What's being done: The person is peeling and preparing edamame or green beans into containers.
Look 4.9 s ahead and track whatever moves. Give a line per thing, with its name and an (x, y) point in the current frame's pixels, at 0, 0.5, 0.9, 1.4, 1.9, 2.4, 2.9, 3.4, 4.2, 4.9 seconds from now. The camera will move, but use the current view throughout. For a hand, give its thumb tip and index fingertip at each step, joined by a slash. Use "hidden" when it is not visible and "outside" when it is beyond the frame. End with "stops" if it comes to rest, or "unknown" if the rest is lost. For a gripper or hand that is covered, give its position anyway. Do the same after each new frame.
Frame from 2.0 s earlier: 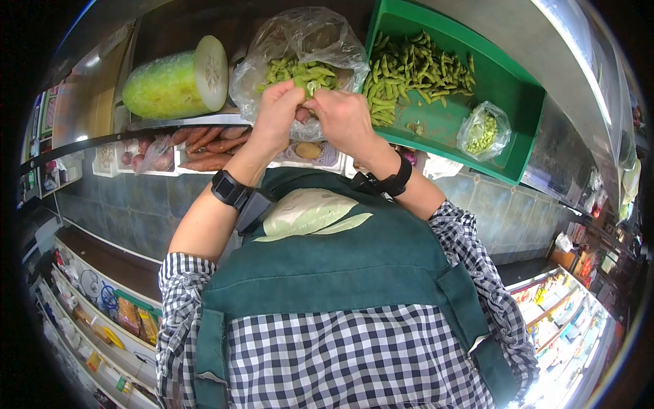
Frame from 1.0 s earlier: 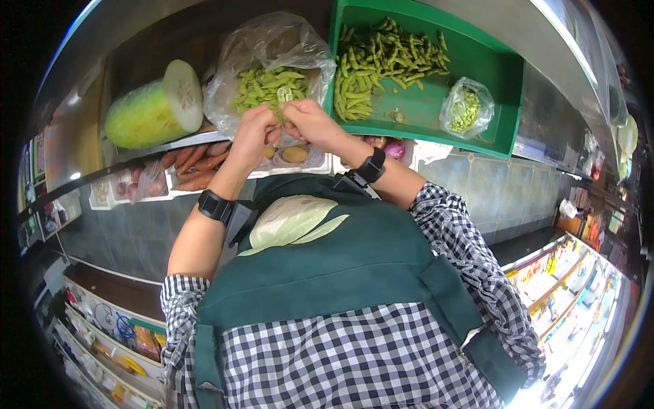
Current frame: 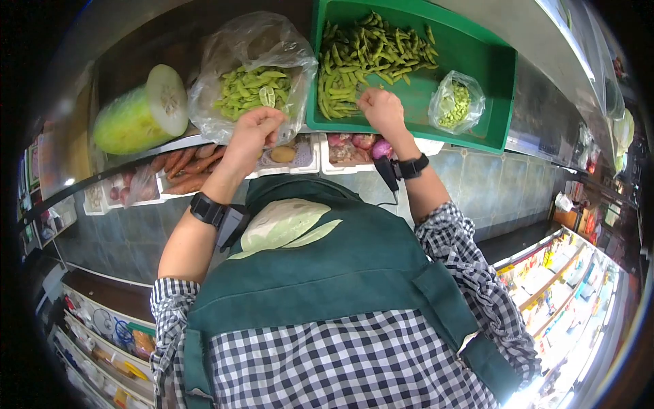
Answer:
green edamame pod: (360, 103) (286, 113) (263, 112) (251, 113) (255, 115) hidden hidden hidden hidden hidden
green edamame pod: hidden hidden hidden hidden hidden hidden (356, 107) (307, 109) (255, 118) (242, 118)
left hand: (280, 113)/(285, 117) (280, 105)/(278, 116) (255, 112)/(258, 115) (245, 115)/(247, 115) (252, 106)/(253, 112) (234, 97)/(241, 91) (257, 114)/(261, 107) (289, 110)/(297, 109) (249, 117)/(252, 121) (239, 120)/(240, 124)
right hand: (359, 101)/(365, 100) (294, 116)/(298, 111) (279, 117)/(277, 112) (250, 115)/(261, 119) (253, 122)/(265, 114) (358, 80)/(355, 90) (355, 109)/(365, 104) (323, 111)/(327, 113) (261, 110)/(269, 129) (246, 122)/(254, 126)

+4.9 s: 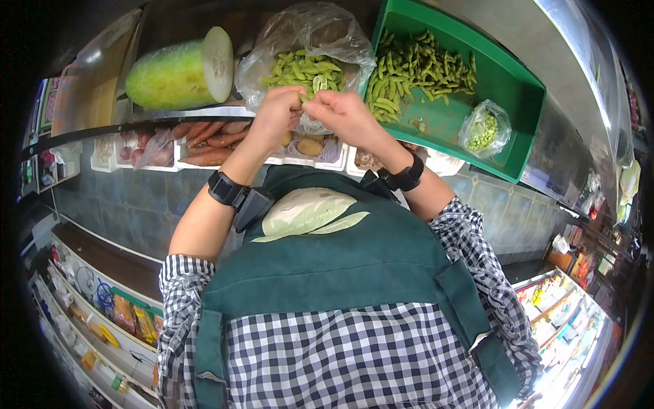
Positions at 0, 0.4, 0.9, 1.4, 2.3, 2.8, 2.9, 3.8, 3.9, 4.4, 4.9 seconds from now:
green edamame pod: (304, 99) (306, 107) (317, 99) (335, 89) hidden hidden hidden hidden hidden hidden hidden
green edamame pod: hidden hidden hidden hidden (397, 113) (347, 93) (335, 90) (322, 95) (318, 94) (321, 100) hidden
left hand: (299, 101)/(300, 104) (298, 97)/(296, 108) (312, 81)/(316, 88) (325, 75)/(327, 81) (322, 96)/(323, 80) (338, 89)/(343, 86) (330, 85)/(332, 82) (315, 86)/(314, 86) (312, 86)/(310, 89) (315, 95)/(310, 99) (314, 89)/(315, 84)
right hand: (309, 104)/(312, 110) (303, 92)/(304, 109) (316, 88)/(309, 103) (351, 94)/(345, 99) (401, 117)/(403, 115) (349, 95)/(349, 97) (339, 89)/(337, 95) (336, 82)/(334, 97) (325, 87)/(326, 100) (326, 100)/(323, 104) (394, 109)/(395, 109)

